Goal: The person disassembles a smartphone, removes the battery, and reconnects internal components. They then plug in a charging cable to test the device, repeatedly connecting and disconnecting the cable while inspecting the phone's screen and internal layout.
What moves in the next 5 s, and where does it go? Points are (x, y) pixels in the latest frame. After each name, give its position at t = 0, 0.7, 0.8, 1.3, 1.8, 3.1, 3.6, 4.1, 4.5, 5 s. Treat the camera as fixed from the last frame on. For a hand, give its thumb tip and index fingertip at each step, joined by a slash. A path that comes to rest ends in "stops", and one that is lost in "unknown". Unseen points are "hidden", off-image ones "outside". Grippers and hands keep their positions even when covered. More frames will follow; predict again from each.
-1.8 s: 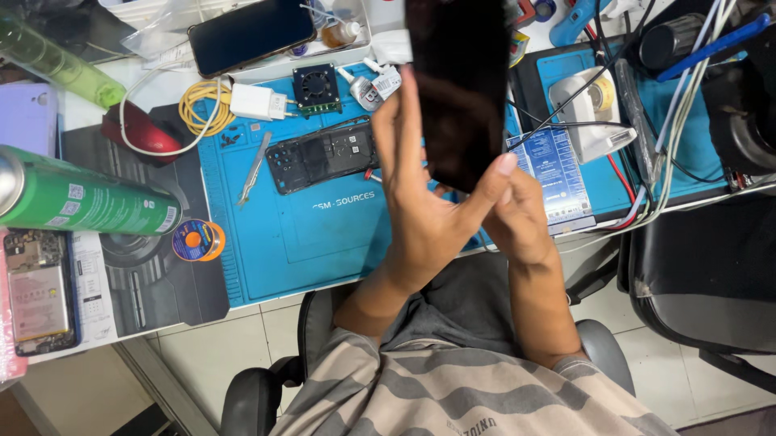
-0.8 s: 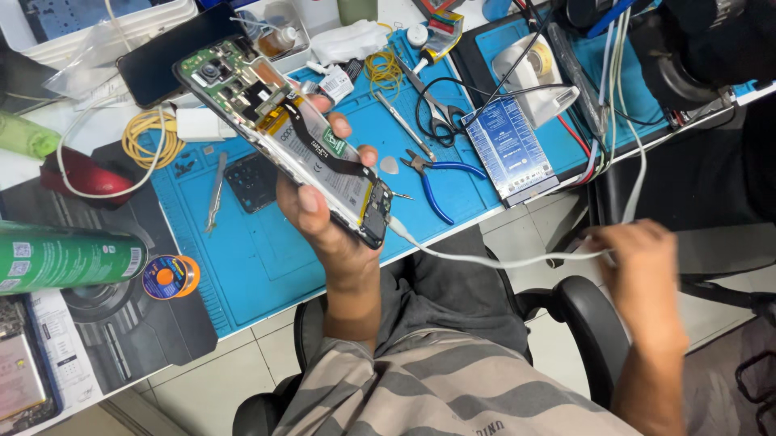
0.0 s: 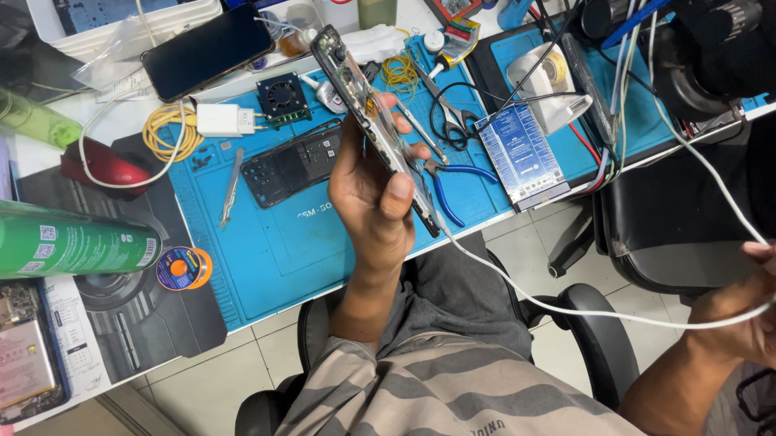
opened smartphone with exposed internals: (378, 131) (412, 115) (418, 115) (454, 120) (460, 174) (487, 198) (513, 202) (521, 195) (520, 184) (425, 153)
white charging cable: (630, 319) (574, 263) (567, 256) (481, 261) stops
left hand: (403, 177)/(381, 104) (464, 161)/(370, 97) (472, 161)/(376, 97) (481, 183)/(424, 89) (417, 236)/(485, 138) (475, 283)/(488, 154) (483, 283)/(508, 169) (468, 261)/(516, 217) (466, 251)/(517, 205) (431, 204)/(434, 131)
right hand: outside/(772, 241) (626, 238)/(636, 215) (601, 255)/(611, 216) (581, 195)/(588, 188) (517, 173)/(526, 164) (481, 210)/(492, 206) (514, 218)/(548, 122) (523, 213)/(528, 167) (510, 195)/(527, 144) (481, 183)/(502, 117)

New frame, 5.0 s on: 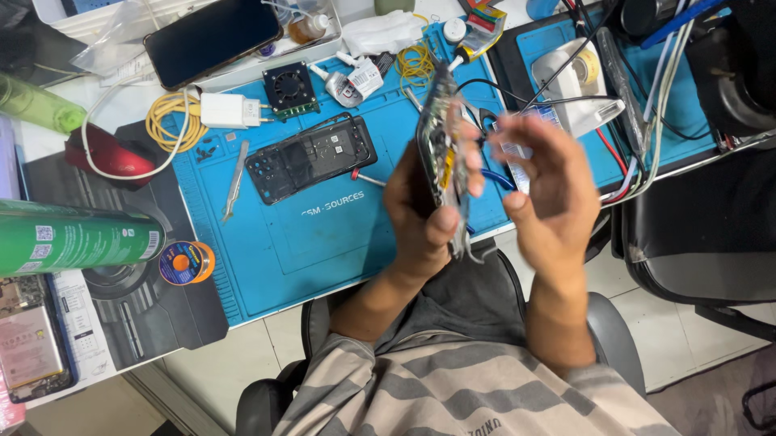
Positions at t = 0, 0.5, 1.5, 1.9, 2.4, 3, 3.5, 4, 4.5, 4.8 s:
opened smartphone with exposed internals: (444, 157) (433, 138) (475, 165) (478, 175) (492, 184) (487, 193) (485, 191) (495, 174) (506, 184) (509, 188)
left hand: (447, 217)/(454, 131) (475, 174)/(404, 106) (441, 162)/(492, 129) (472, 185)/(467, 164) (486, 205)/(473, 186) (475, 209)/(469, 192) (474, 204)/(468, 190) (484, 213)/(473, 180) (491, 222)/(480, 191) (492, 222)/(481, 198)
right hand: (502, 195)/(531, 121) (471, 225)/(466, 210) (539, 168)/(562, 159) (508, 169)/(528, 161) (507, 172)/(525, 169) (506, 220)/(562, 143) (493, 203)/(531, 152) (481, 187)/(496, 184) (501, 194)/(509, 203) (503, 205)/(511, 202)

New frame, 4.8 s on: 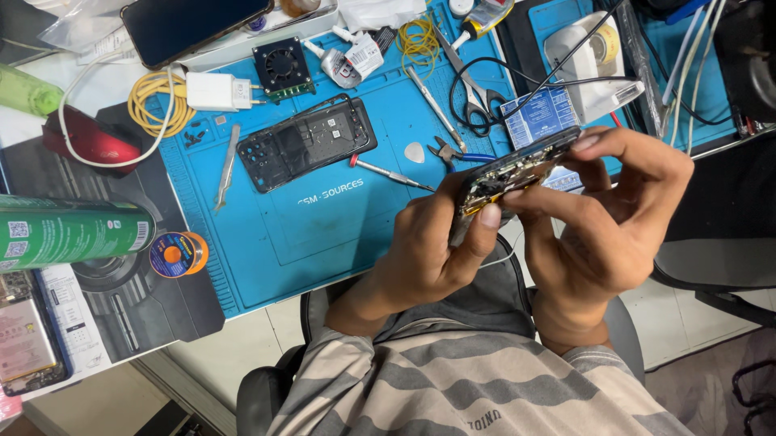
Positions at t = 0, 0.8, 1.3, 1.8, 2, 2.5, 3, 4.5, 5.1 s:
opened smartphone with exposed internals: (515, 176) (507, 180) (502, 170) (496, 162) (489, 159) (483, 166) (490, 170) (478, 162) (450, 170)
left hand: (496, 212)/(485, 186) (495, 199)/(487, 177) (494, 194)/(479, 181) (492, 188)/(482, 168) (486, 181)/(476, 159) (478, 190)/(462, 171) (479, 194)/(463, 177) (470, 178)/(463, 158) (468, 177)/(455, 156)
right hand: (508, 193)/(518, 191) (510, 194)/(591, 151) (510, 187)/(515, 181) (519, 171)/(512, 165) (511, 154)/(508, 156) (491, 170)/(568, 118) (493, 182)/(520, 145) (482, 173)/(512, 116) (489, 183)/(498, 129)

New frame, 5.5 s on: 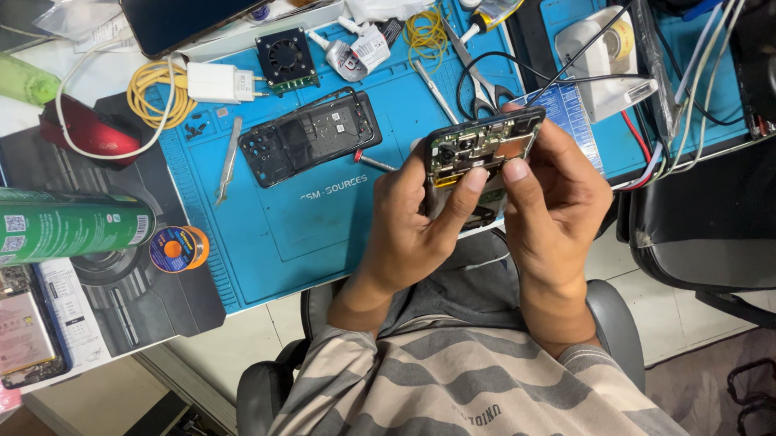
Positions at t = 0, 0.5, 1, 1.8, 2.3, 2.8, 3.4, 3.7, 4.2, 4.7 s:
opened smartphone with exposed internals: (483, 157) (486, 165) (486, 170) (390, 153) (387, 162) (381, 162) (355, 170) (336, 177) (317, 172) (320, 184)
white charging cable: (495, 254) (495, 254) (495, 254) (571, 231) (482, 259) (476, 249) (461, 229) (443, 213) (422, 196) (409, 194)
left hand: (482, 174)/(473, 153) (479, 182)/(477, 158) (510, 176)/(497, 153) (364, 120)/(376, 92) (347, 137)/(359, 105) (339, 138)/(348, 111) (314, 154)/(315, 127) (304, 164)/(294, 144) (290, 163)/(279, 150) (294, 175)/(283, 159)
right hand: (511, 165)/(525, 122) (516, 169)/(530, 133) (543, 205)/(558, 145) (486, 261)/(491, 251) (458, 249)/(458, 233) (457, 248)/(451, 227) (439, 225)/(432, 209) (421, 208)/(413, 200) (402, 199)/(396, 162) (393, 219)/(395, 133)

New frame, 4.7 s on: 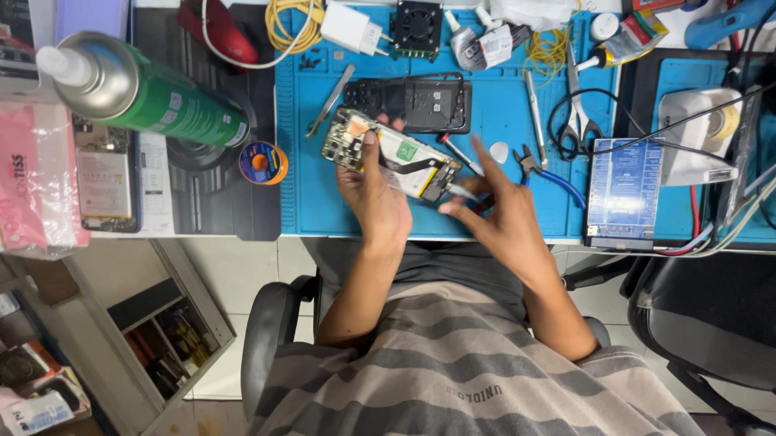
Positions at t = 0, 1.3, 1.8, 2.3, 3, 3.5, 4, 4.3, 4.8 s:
opened smartphone with exposed internals: (390, 155) (416, 174) (420, 176) (419, 177) (423, 178) (482, 122) (478, 110) (477, 110) (472, 112)
white charging cable: (467, 195) (511, 238) stops
right hand: (443, 211)/(476, 135) (449, 219)/(473, 151) (451, 222)/(476, 144) (447, 223)/(480, 136) (482, 213)/(487, 143) (540, 183)/(486, 147) (535, 171)/(490, 136) (516, 160)/(505, 143) (507, 160)/(506, 136)

